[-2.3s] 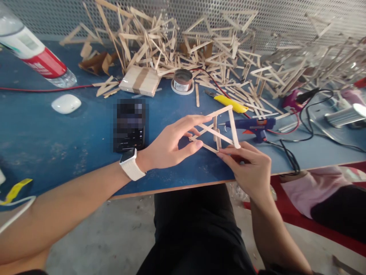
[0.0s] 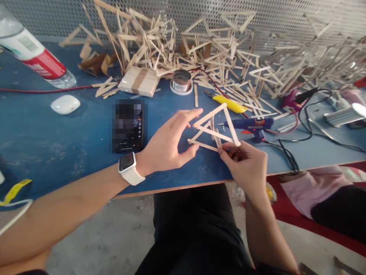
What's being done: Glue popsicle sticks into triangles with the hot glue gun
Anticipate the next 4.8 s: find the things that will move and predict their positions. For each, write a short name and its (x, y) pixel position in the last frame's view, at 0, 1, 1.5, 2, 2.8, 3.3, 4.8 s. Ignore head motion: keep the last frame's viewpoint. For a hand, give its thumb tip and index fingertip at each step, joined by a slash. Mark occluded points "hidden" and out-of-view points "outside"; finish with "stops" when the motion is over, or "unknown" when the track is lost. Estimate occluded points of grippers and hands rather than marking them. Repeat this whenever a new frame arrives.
left hand: (194, 143)/(206, 114) (210, 164)/(216, 147) (210, 162)/(215, 150) (211, 155)/(215, 150) (210, 155)/(215, 148) (208, 155)/(212, 151) (211, 162)/(214, 154)

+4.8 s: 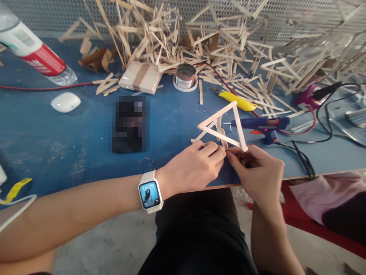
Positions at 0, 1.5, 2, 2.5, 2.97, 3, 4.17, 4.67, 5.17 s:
blue hot glue gun: (265, 125) (265, 125) (265, 125) (265, 125) (265, 125) (265, 125) (265, 125) (269, 128) (268, 147)
left hand: (216, 165)/(220, 156) (216, 166)/(222, 153) (215, 164)/(221, 152) (214, 164)/(221, 151) (215, 165)/(224, 152) (215, 165)/(224, 152) (214, 166)/(225, 151) stops
right hand: (230, 153)/(229, 152) (231, 153)/(230, 152) (231, 153)/(230, 151) (232, 152)/(230, 151) (231, 153)/(230, 151) (231, 153)/(230, 151) (258, 144)/(285, 123) (251, 137)/(263, 144) unknown

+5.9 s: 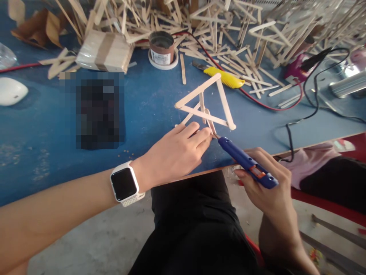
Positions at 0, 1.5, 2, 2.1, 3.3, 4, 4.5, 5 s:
triangular popsicle stick structure: (205, 109) (206, 111) (206, 111) (206, 111) (200, 114) (201, 112) (203, 114) (198, 123)
blue hot glue gun: (250, 164) (250, 123) (243, 124) (242, 124) (239, 122) (238, 120) (236, 122) (234, 115)
left hand: (201, 150)/(210, 134) (201, 153)/(208, 137) (204, 156)/(208, 136) (204, 157)/(209, 137) (199, 111)/(194, 110) (209, 140)/(214, 142) (207, 149)/(217, 150) (227, 189)/(234, 190)
right hand: (229, 167)/(236, 160) (212, 134)/(228, 129) unknown

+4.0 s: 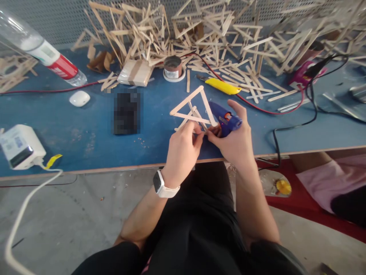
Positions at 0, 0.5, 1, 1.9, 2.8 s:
triangular popsicle stick structure: (194, 112) (194, 113) (192, 120) (193, 126) (193, 125)
left hand: (200, 134)/(202, 135) (196, 140)/(204, 141) (209, 172)/(214, 174) (189, 105)/(191, 103) (163, 131)/(160, 129)
right hand: (209, 133)/(224, 103) (210, 133)/(224, 103) (213, 132)/(216, 94) (212, 132)/(219, 87) (214, 132)/(220, 86)

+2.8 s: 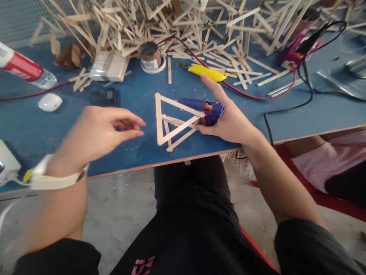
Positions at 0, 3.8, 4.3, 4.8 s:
left hand: (141, 133)/(137, 131) (192, 134)/(192, 126) (187, 132)/(191, 127) (190, 130)/(193, 129)

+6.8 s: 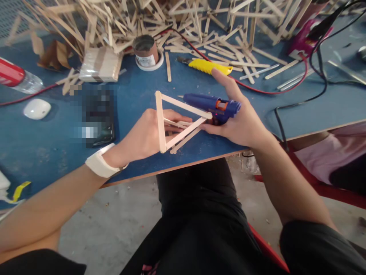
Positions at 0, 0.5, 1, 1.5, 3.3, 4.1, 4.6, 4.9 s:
triangular popsicle stick structure: (178, 122) (176, 123) (175, 115) (174, 111) (177, 113) (180, 117) (176, 111) (173, 109)
blue hot glue gun: (213, 107) (212, 106) (217, 109) (216, 107) hidden (262, 133) (265, 92) (260, 96)
left hand: (190, 139)/(195, 125) (195, 192)/(225, 185) (197, 135)/(202, 122) (197, 126)/(204, 125) (203, 125)/(200, 132) (198, 127)/(195, 126) (204, 123)/(201, 128) (203, 124)/(199, 130)

